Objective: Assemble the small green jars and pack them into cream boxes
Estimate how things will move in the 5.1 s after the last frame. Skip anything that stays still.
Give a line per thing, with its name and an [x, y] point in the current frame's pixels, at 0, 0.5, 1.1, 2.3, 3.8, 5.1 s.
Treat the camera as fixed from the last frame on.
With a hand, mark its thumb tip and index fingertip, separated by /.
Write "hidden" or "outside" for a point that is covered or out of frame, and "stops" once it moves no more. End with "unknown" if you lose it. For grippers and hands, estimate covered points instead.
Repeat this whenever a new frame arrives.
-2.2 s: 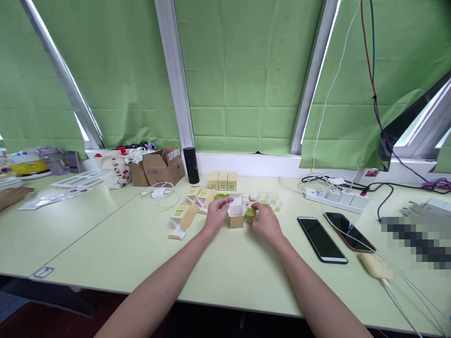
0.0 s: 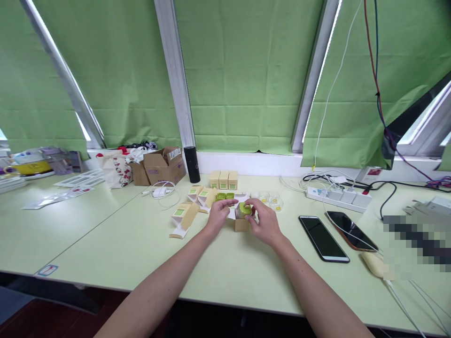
small green jar: [245, 208] [242, 213] [238, 215] [240, 217] stops
right hand: [250, 218]/[246, 208] [247, 222]/[243, 213] [245, 214]/[242, 215] [243, 214]/[240, 217] [256, 213]/[254, 201] [248, 212]/[250, 202]

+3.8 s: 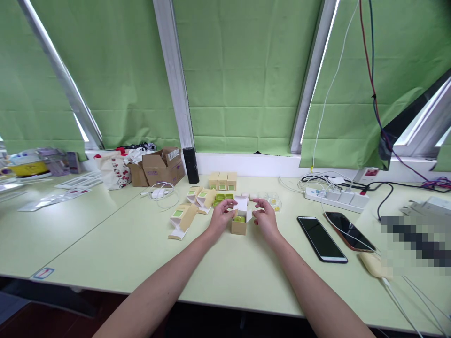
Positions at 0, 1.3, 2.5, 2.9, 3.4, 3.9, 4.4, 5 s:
right hand: [255, 214]/[253, 202] [246, 213]/[249, 203] [243, 214]/[247, 203] [243, 214]/[247, 204] [247, 211]/[248, 203] [245, 213]/[246, 213] [246, 218]/[244, 220] [245, 222]/[244, 225]

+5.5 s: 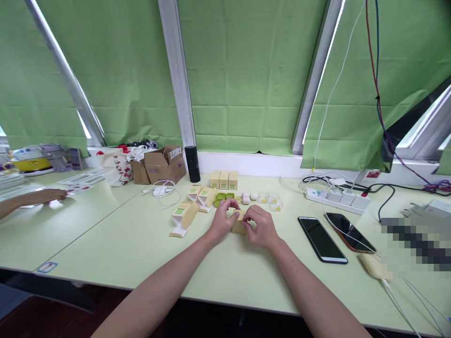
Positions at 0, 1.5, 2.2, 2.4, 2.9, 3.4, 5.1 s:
cream cardboard box: [239, 224] [242, 219] [245, 219] [243, 209] [243, 179] hidden [241, 179]
left hand: [238, 213]/[238, 209] [228, 205]/[230, 204] [240, 222]/[251, 206] [238, 211]/[249, 198] [246, 180]/[252, 172] [245, 188]/[251, 180] [257, 188]/[250, 179]
right hand: [247, 222]/[247, 225] [254, 222]/[252, 215] [253, 223]/[251, 219] stops

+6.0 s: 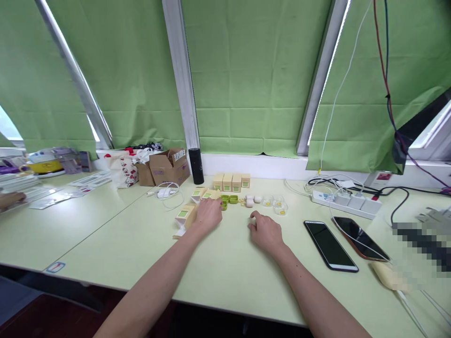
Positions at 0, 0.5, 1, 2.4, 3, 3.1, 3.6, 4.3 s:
small green jar: [224, 206] [223, 205] [229, 210] [246, 211] [246, 210] stops
left hand: [219, 207]/[221, 208] [220, 210]/[221, 212] [229, 215]/[228, 217] [241, 218]/[245, 203] [241, 217]/[244, 206] [240, 217]/[244, 205] [240, 213]/[241, 203] [239, 207]/[239, 212]
right hand: [254, 225]/[253, 219] [253, 221]/[253, 222] [254, 223]/[248, 215] [251, 219]/[248, 205] [250, 217]/[251, 203] stops

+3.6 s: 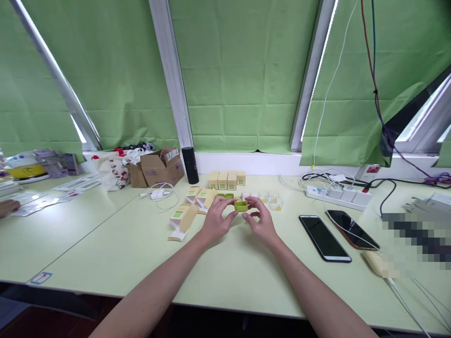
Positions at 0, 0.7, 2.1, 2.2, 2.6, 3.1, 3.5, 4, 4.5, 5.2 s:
small green jar: [241, 206] [240, 206] [240, 213] [238, 209] [227, 201] [229, 202] [228, 201] [232, 205] [236, 209] [236, 208]
small metal pin piece: [237, 199] [237, 199] [237, 199] [237, 199] [237, 199] [238, 199] [240, 201] [244, 206] [252, 212] [249, 207]
left hand: [236, 211]/[237, 201] [234, 205]/[235, 210] [233, 216]/[246, 205] [233, 214]/[241, 203] [230, 210]/[225, 197] [231, 211]/[225, 198] [230, 209]/[224, 197] [234, 213]/[231, 200] [238, 217]/[235, 203] [237, 216]/[236, 203]
right hand: [244, 214]/[245, 200] [244, 214]/[243, 203] [242, 213]/[242, 203] [244, 212]/[243, 204] [247, 216]/[240, 207] [242, 211]/[237, 208] [245, 218]/[239, 218] [247, 207]/[246, 205] [254, 200]/[256, 210] [249, 207]/[249, 204]

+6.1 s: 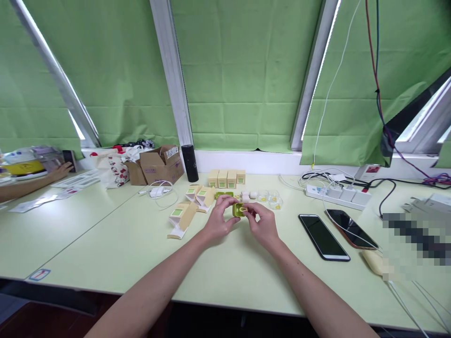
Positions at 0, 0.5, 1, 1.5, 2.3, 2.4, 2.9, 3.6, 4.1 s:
left hand: [239, 218]/[240, 204] [240, 220]/[242, 206] [240, 221]/[243, 207] [240, 221]/[244, 207] [239, 217]/[240, 201] [241, 218]/[241, 202] [236, 208]/[236, 208] stops
right hand: [246, 211]/[241, 209] [247, 212]/[241, 212] [248, 213]/[241, 213] [247, 212]/[242, 213] [248, 217]/[241, 200] [248, 217]/[240, 201] [249, 214]/[243, 200] [247, 216]/[241, 203] [247, 216]/[242, 203]

